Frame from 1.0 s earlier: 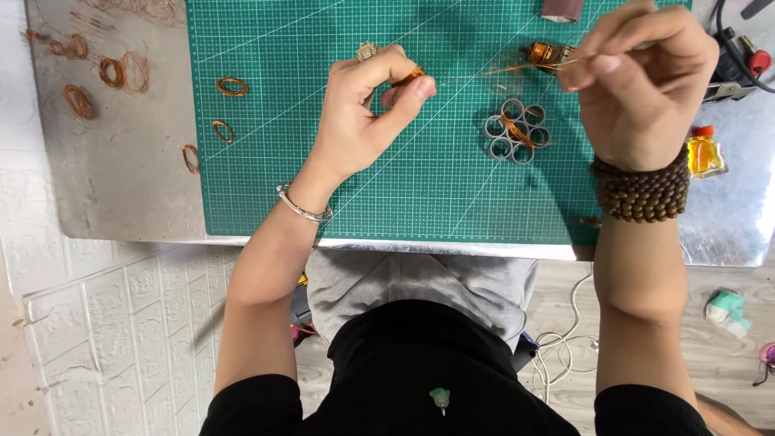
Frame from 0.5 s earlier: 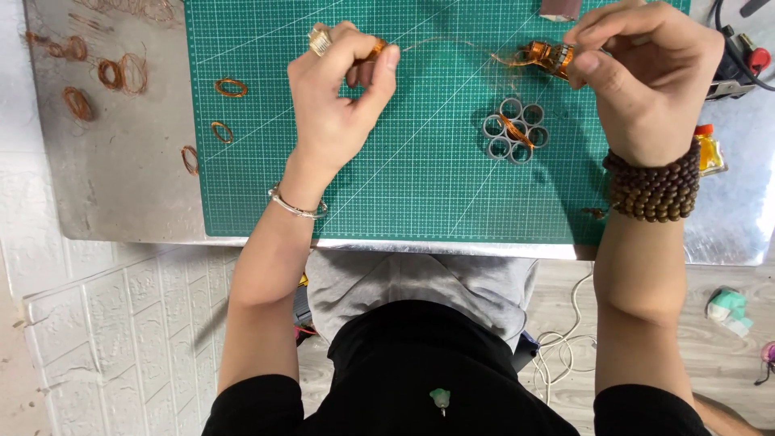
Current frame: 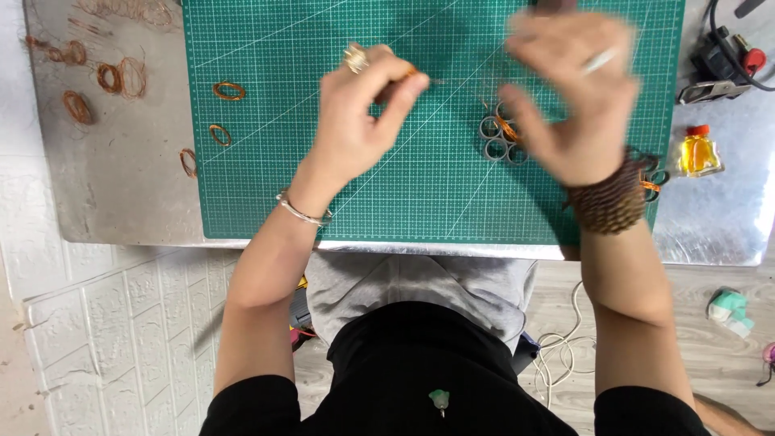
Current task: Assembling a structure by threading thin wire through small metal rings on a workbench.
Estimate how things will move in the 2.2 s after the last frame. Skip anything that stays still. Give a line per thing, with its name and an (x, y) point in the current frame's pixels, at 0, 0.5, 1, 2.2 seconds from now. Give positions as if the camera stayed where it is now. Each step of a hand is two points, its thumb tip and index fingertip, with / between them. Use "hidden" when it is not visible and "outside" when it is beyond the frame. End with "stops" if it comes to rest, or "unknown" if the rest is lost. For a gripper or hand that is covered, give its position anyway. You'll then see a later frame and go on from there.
small copper wire coil: (408, 71) (428, 84) (446, 96) (400, 89)
thin copper wire strand: (466, 81) (463, 91) (460, 99) (460, 84)
left hand: (422, 76)/(411, 91) (438, 99)/(444, 127) (450, 106)/(440, 106) (392, 62)/(394, 108)
right hand: (500, 81)/(510, 48) (482, 82)/(481, 90) (466, 100)/(469, 100) (495, 93)/(498, 101)

